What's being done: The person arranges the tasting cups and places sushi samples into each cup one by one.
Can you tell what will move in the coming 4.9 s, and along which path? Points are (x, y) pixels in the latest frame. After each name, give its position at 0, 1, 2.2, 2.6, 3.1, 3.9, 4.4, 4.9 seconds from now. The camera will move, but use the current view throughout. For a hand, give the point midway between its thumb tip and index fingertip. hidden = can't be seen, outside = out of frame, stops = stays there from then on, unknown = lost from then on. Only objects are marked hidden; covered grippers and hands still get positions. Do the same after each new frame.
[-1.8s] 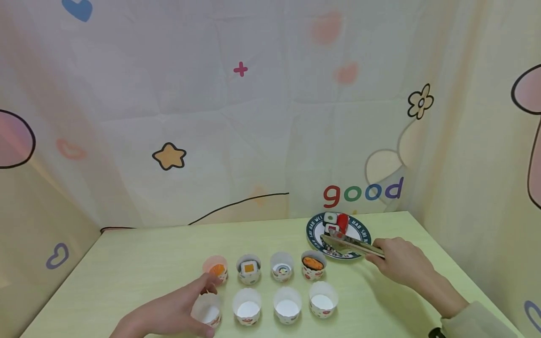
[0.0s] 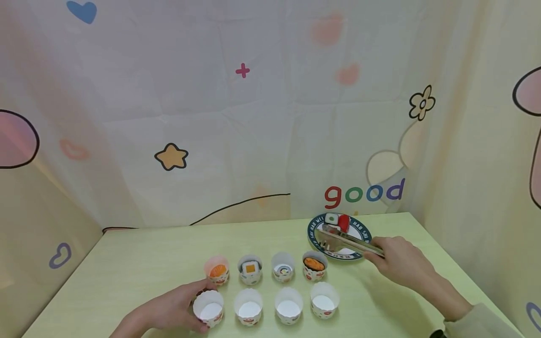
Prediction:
metal serving tongs: (350, 242) (331, 247) (307, 258) (298, 262) (284, 270) (271, 277) (257, 281) (246, 286)
sushi roll with orange-red center: (329, 237) (305, 239) (282, 248) (272, 252) (260, 261) (243, 272) (230, 278) (218, 287)
right hand: (363, 252) (346, 253) (324, 261) (313, 264) (304, 269) (290, 278) (280, 281) (272, 284)

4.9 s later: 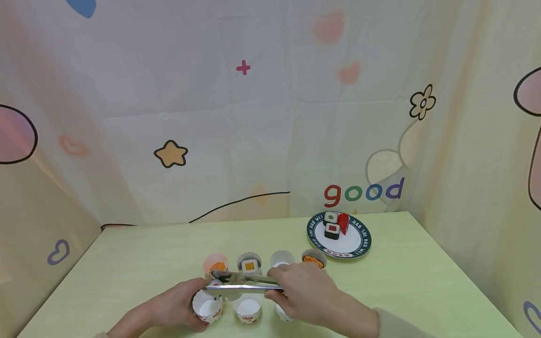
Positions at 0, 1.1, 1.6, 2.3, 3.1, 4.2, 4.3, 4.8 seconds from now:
metal serving tongs: (245, 284) (239, 286) (239, 287) (236, 290) (234, 295) (238, 292) (238, 290) (257, 278)
sushi roll with orange-red center: (217, 284) (212, 288) (213, 289) (209, 293) (210, 303) stops
right hand: (271, 282) (265, 284) (265, 284) (263, 287) (262, 292) (265, 288) (265, 286) (279, 276)

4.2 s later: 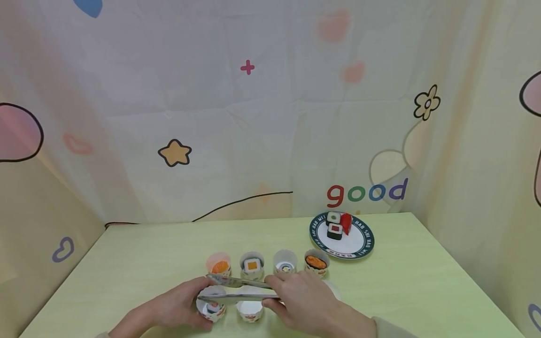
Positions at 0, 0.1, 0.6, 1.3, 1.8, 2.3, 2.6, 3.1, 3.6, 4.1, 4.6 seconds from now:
metal serving tongs: (241, 291) (242, 289) (260, 277) (278, 269) (289, 260) (305, 253) (315, 248) (330, 240) (344, 233) (351, 233) (355, 233)
left hand: (225, 297) (225, 296) (221, 297) (226, 291) (240, 288) (253, 290) (255, 293) (256, 296) stops
right hand: (268, 287) (268, 286) (282, 276) (297, 270) (304, 263) (319, 257) (328, 253) (341, 245) (354, 240) (360, 240) (365, 241)

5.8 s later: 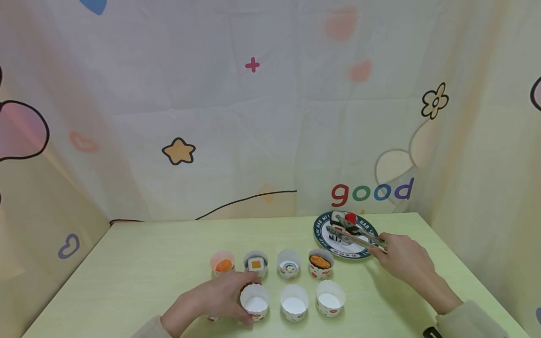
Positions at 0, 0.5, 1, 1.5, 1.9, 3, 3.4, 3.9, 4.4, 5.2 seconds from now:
metal serving tongs: (359, 237) (360, 240) (360, 241) (361, 240) (359, 238) (346, 242) (341, 246) (336, 251) (328, 257) (317, 268)
square sushi roll with dark red center: (338, 230) (338, 232) (337, 233) (336, 231) (332, 229) (318, 234) (312, 236) (305, 242) (296, 249) (284, 262)
right hand: (371, 246) (371, 247) (371, 249) (371, 248) (370, 247) (359, 251) (355, 253) (350, 259) (343, 263) (333, 272)

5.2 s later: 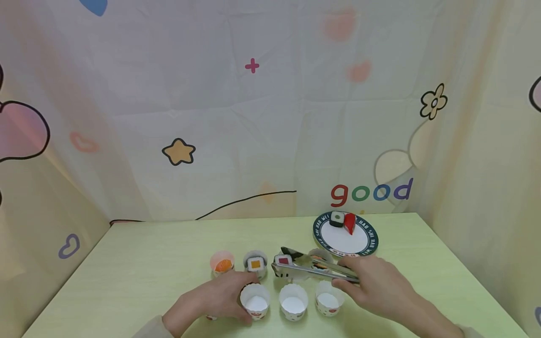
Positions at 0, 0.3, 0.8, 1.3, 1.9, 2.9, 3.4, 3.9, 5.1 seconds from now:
metal serving tongs: (316, 268) (314, 270) (309, 277) (304, 282) (299, 285) (294, 290) stops
square sushi roll with dark red center: (283, 262) (279, 265) (274, 272) (267, 278) (263, 282) (258, 287) (255, 288) (256, 291) (257, 292)
right hand: (332, 272) (330, 275) (325, 279) (319, 282) (316, 287) (311, 290) stops

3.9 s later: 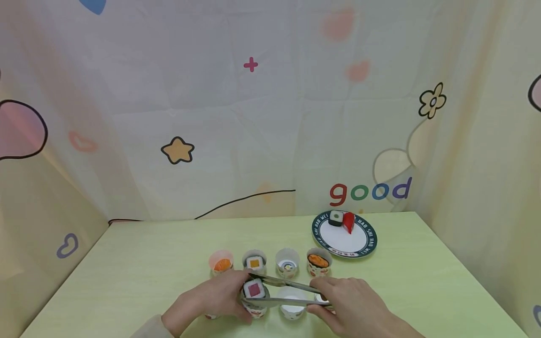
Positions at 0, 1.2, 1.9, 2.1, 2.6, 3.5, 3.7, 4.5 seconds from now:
metal serving tongs: (289, 294) (291, 291) (291, 290) (291, 290) (291, 287) (303, 273) (306, 270) (318, 257)
left hand: (260, 295) (262, 294) (262, 293) (262, 293) (261, 294) (263, 294) (267, 293) (280, 289)
right hand: (309, 293) (309, 289) (309, 287) (308, 287) (309, 285) (317, 271) (320, 267) (331, 261)

